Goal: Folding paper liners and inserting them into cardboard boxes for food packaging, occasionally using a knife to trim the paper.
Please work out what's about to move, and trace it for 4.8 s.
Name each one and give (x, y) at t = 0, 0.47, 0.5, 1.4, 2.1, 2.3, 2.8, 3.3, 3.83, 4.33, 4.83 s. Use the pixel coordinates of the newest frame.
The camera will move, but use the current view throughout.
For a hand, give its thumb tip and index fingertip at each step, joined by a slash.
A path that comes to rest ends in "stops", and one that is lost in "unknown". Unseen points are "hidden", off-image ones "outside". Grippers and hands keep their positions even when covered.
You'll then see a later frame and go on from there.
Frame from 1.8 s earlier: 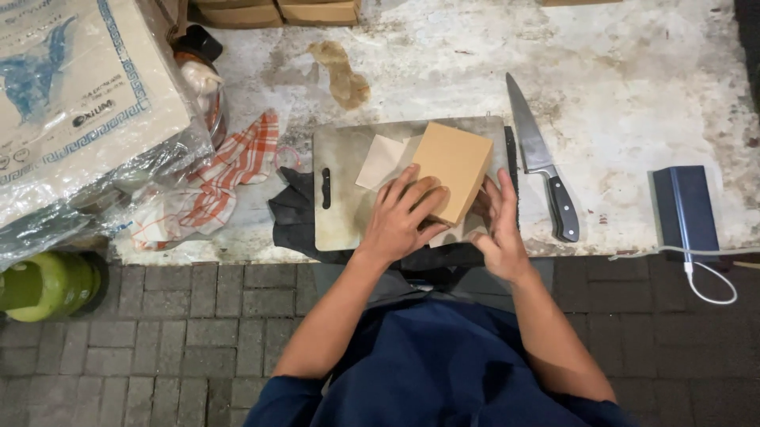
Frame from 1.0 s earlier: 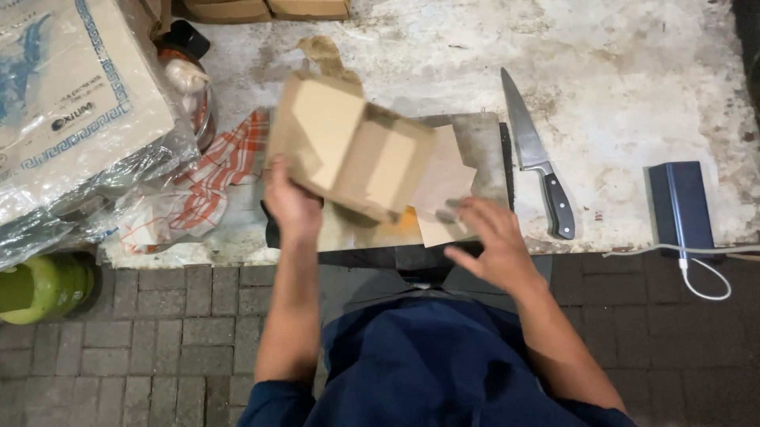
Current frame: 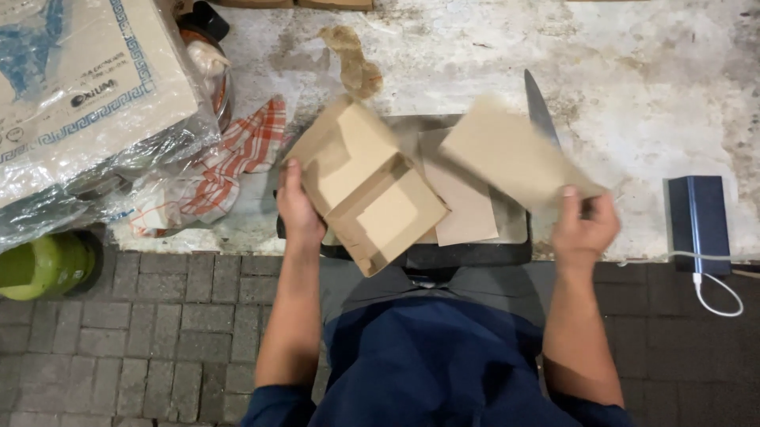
brown cardboard food box: (362, 184) (452, 168) (453, 170) (454, 169) (445, 172) (445, 172) (453, 178) (470, 216) (464, 221) (465, 202) outside
beige paper liner: (517, 157) (563, 151) (548, 168) (451, 207) (444, 209) (446, 211) (457, 219) hidden hidden hidden hidden
left hand: (295, 162)/(300, 158) (398, 115)/(398, 116) (398, 117)/(394, 114) (422, 249)/(407, 223) (439, 263)/(422, 226) (400, 184)/(378, 163) (400, 184)/(390, 145) (402, 234)/(435, 221) (446, 264)/(436, 223) (455, 235)/(470, 217) outside
right hand: (570, 188)/(572, 193) (585, 202)/(600, 204) (577, 202)/(589, 207) (501, 216)/(486, 216) (494, 229)/(478, 215) (515, 241)/(495, 211) (480, 250)/(518, 210) (488, 243)/(547, 205) (510, 241)/(519, 213) (501, 235)/(518, 219) (502, 219)/(511, 202)

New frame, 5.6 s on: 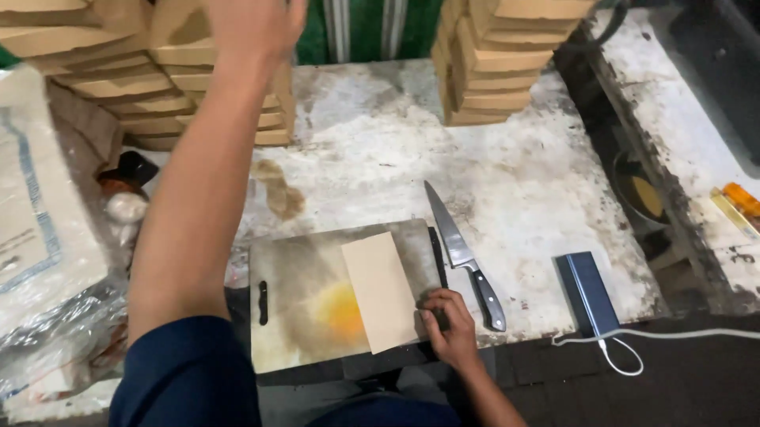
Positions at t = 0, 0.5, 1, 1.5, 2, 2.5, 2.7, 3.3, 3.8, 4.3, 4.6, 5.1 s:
brown cardboard food box: hidden hidden hidden (419, 304) (412, 299) (275, 288) (282, 293) (382, 284) (388, 284) stops
beige paper liner: (382, 292) (382, 292) (382, 292) (382, 292) (382, 291) (381, 290) (379, 290) (466, 306) (406, 301) (399, 317) (394, 318) (388, 318)
right hand: (428, 311)/(427, 308) (437, 313)/(432, 311) (439, 313)/(439, 307) (426, 339)/(483, 275) (443, 369)/(465, 286) (395, 356)/(397, 312) (408, 338)/(408, 331) (496, 305)/(505, 292) (451, 306)/(473, 300) (437, 330)/(458, 309) (423, 333)/(430, 320) (396, 359)/(425, 322)

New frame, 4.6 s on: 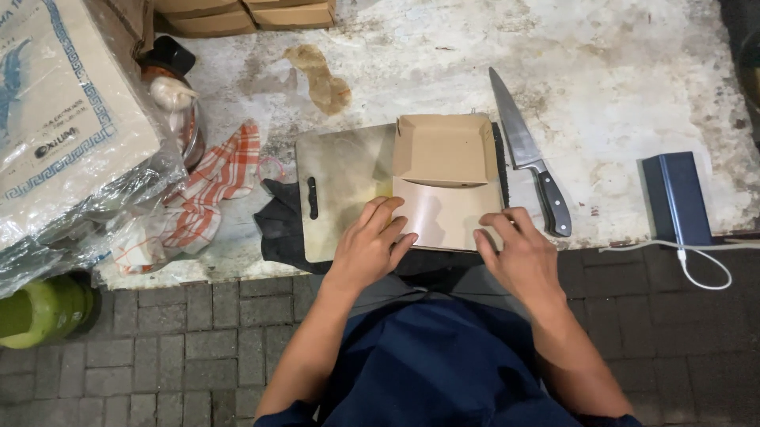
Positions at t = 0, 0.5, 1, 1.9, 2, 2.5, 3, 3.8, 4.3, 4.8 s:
brown cardboard food box: (445, 180) (444, 182) (442, 182) (456, 205) (456, 206) (450, 201) (437, 206) outside outside hidden
left hand: (413, 233)/(404, 221) (434, 253)/(400, 229) (430, 258)/(410, 220) (400, 194)/(421, 176) (391, 209)/(432, 190) (440, 260)/(448, 222) (448, 262)/(451, 229) unknown
right hand: (476, 233)/(485, 220) (447, 256)/(479, 223) (441, 257)/(474, 218) (480, 238)/(523, 196) (480, 236)/(524, 195) (484, 241)/(522, 209) (490, 236)/(497, 208) (454, 217)/(457, 200) (456, 215)/(456, 205) (453, 217)/(453, 209)

